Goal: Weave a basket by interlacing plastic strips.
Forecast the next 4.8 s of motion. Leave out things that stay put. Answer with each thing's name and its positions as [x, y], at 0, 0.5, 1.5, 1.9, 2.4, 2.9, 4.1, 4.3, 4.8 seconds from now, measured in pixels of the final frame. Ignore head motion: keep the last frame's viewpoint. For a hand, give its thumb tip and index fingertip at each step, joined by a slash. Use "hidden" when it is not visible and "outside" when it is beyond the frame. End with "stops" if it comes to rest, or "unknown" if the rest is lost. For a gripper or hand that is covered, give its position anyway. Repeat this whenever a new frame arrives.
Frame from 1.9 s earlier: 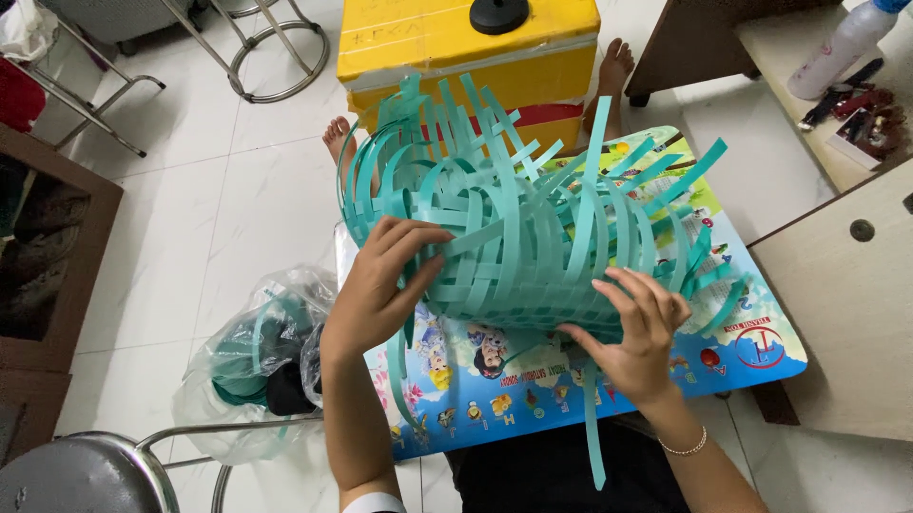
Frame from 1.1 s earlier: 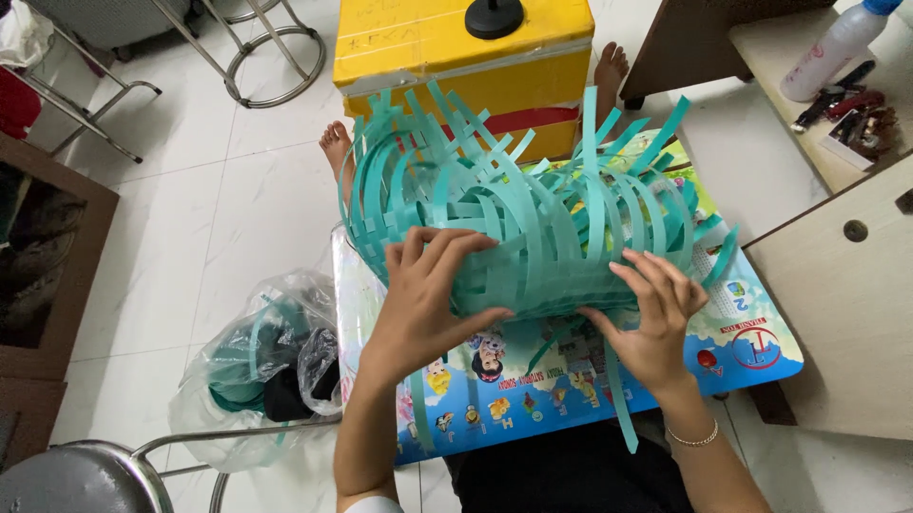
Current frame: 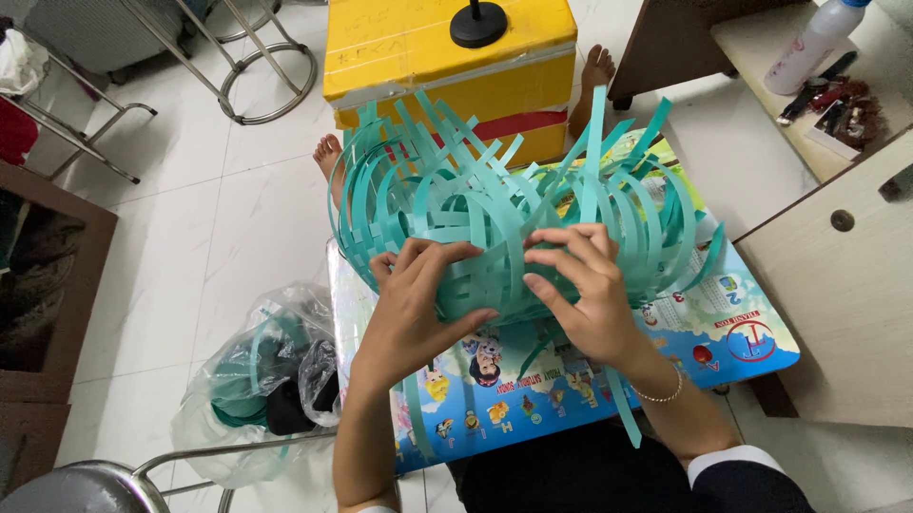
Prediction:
left hand: [492, 319]/[479, 254] [483, 304]/[474, 253] [476, 289]/[467, 236] [475, 284]/[479, 253] [472, 292]/[466, 267] [484, 290]/[464, 283] [479, 279]/[492, 256] [477, 284]/[492, 256] [474, 277]/[484, 254]
right hand: [528, 269]/[521, 261] [513, 266]/[512, 247] [506, 268]/[508, 256] [508, 258]/[506, 243] [551, 207]/[535, 205] [524, 182]/[529, 146] [698, 136]/[685, 119] [753, 154]/[746, 144] [523, 294]/[493, 254]

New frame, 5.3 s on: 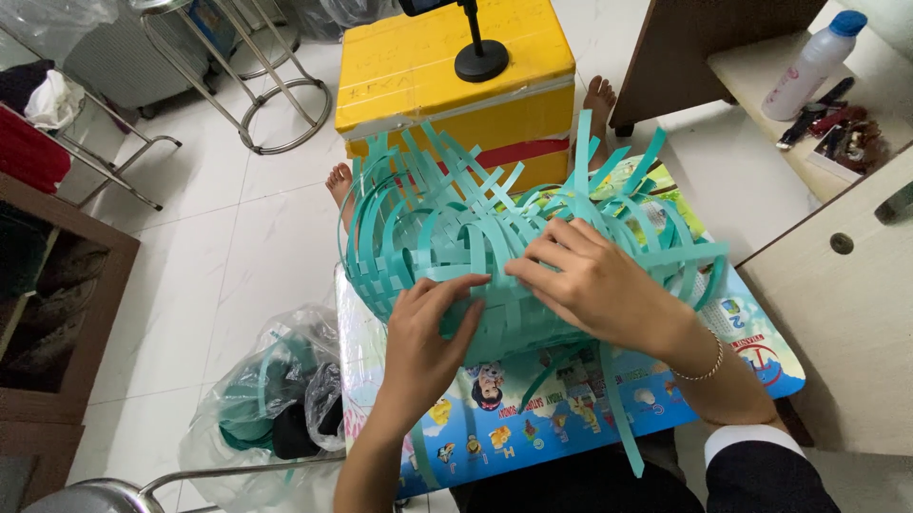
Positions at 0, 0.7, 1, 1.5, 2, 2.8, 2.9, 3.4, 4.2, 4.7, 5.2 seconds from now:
left hand: [483, 304]/[488, 275] [468, 292]/[475, 269] [471, 294]/[474, 265] [470, 294]/[474, 267] [469, 287]/[472, 260] [469, 282]/[484, 259] [475, 289]/[483, 272] [489, 293]/[482, 278] [481, 288]/[463, 273] [474, 286]/[477, 278] [482, 294]/[485, 288]
right hand: [525, 278]/[519, 279] [504, 292]/[507, 274] [500, 288]/[518, 264] [484, 282]/[492, 259] [494, 278]/[499, 261] [496, 274]/[519, 268] [492, 265]/[506, 257] [534, 285]/[528, 284] [509, 278]/[506, 261] [503, 283]/[525, 282] [500, 298]/[530, 300]

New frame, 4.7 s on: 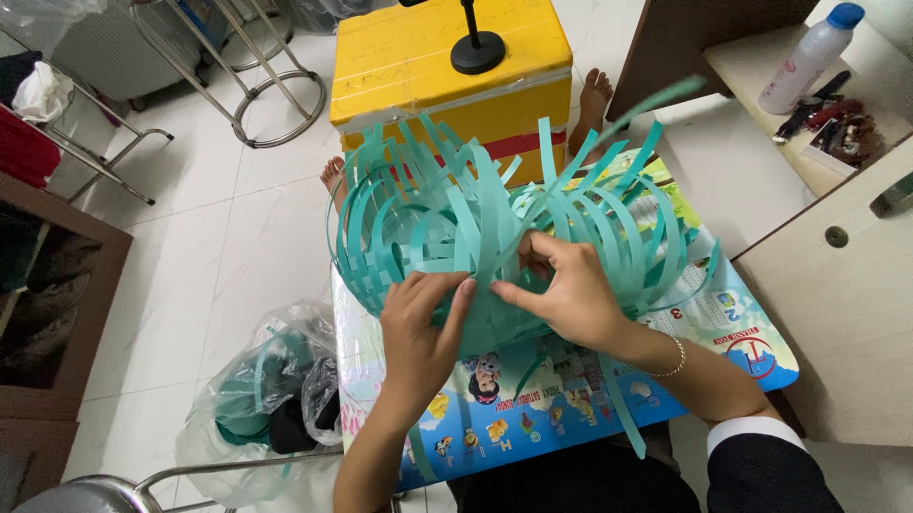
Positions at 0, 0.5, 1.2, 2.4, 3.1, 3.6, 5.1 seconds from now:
left hand: [472, 282]/[474, 274] [480, 291]/[482, 285] [471, 287]/[468, 293] [471, 300]/[484, 273] [459, 288]/[479, 260] [474, 292]/[469, 252] [477, 300]/[460, 256]
right hand: [500, 279]/[522, 278] [497, 295]/[528, 296] [533, 329]/[525, 317] [516, 254]/[529, 264] [519, 262]/[527, 258] [520, 261]/[521, 265] [494, 299]/[490, 269]

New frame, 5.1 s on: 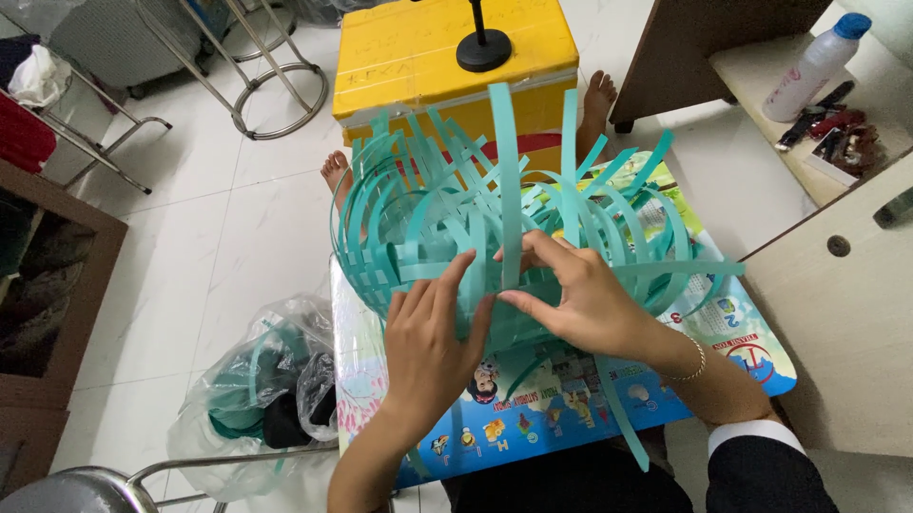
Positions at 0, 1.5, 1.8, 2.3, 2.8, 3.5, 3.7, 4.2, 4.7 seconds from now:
left hand: [487, 296]/[472, 251] [472, 308]/[455, 260] [472, 304]/[454, 259] [475, 297]/[457, 263] [470, 303]/[447, 252] [463, 299]/[438, 241] [464, 297]/[443, 244] [462, 295]/[446, 243] [463, 294]/[455, 251]
right hand: [505, 296]/[502, 265] [503, 278]/[508, 220] [504, 266]/[565, 167] [494, 267]/[492, 242] [492, 308]/[496, 317] [488, 317]/[484, 314] [486, 315]/[485, 314] [487, 299]/[492, 307] [498, 297]/[484, 316]

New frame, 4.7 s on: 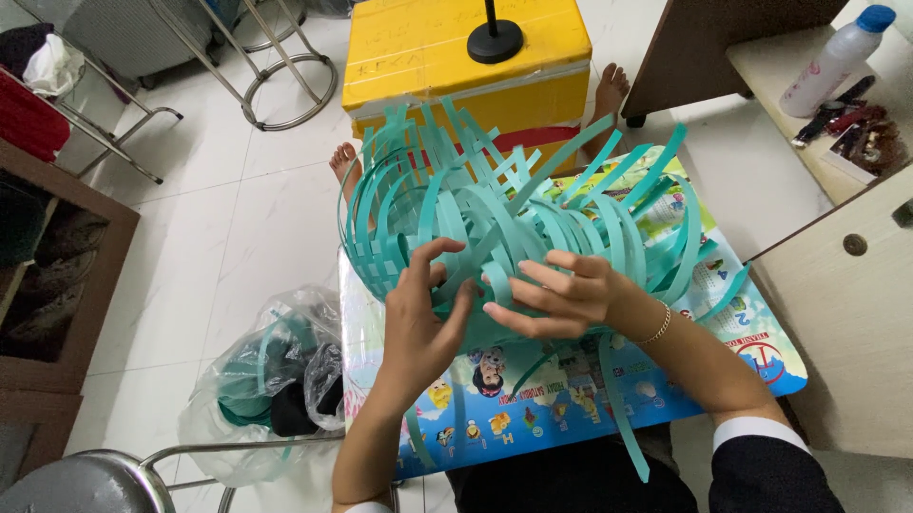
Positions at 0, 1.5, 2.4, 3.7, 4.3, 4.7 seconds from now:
left hand: [470, 286]/[462, 243] [470, 282]/[469, 244] [481, 288]/[471, 246] [481, 282]/[466, 247] [480, 300]/[461, 256] [475, 297]/[457, 273]
right hand: [505, 290]/[491, 309] [524, 255]/[494, 247] [497, 267]/[497, 229] [501, 280]/[489, 259] [509, 244]/[502, 206] [521, 246]/[521, 195]

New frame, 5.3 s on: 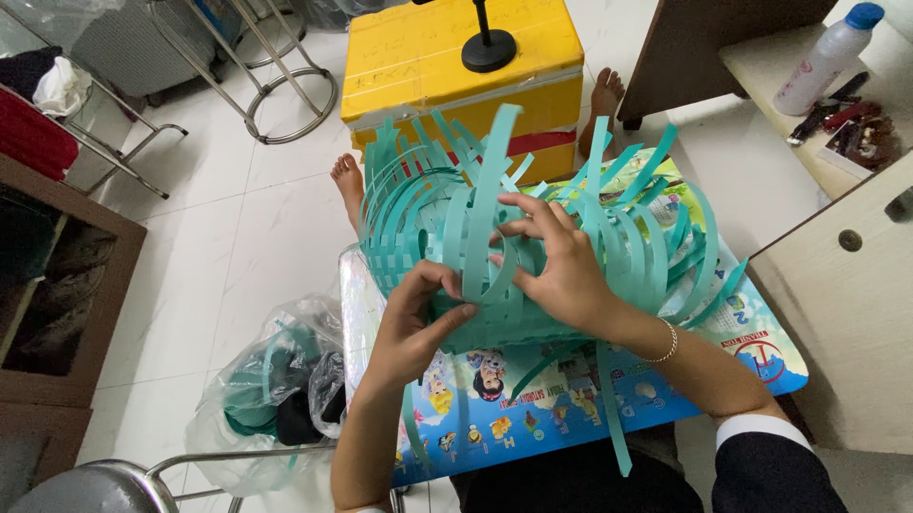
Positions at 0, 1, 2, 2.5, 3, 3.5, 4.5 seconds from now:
partly woven teal plastic strip basket: [528, 256] [528, 256] [518, 256] [511, 253] [508, 255] [511, 255] [515, 256]
left hand: [468, 308]/[455, 295] [476, 306]/[461, 331] [466, 282]/[455, 275] [447, 276]/[451, 273] [452, 278]/[453, 266] [473, 292]/[455, 257] [465, 288]/[453, 253]
right hand: [491, 261]/[496, 201] [494, 259]/[506, 244] [512, 270]/[504, 231] [516, 284]/[492, 242] [499, 282]/[481, 223] [506, 282]/[488, 231] [500, 287]/[489, 233]

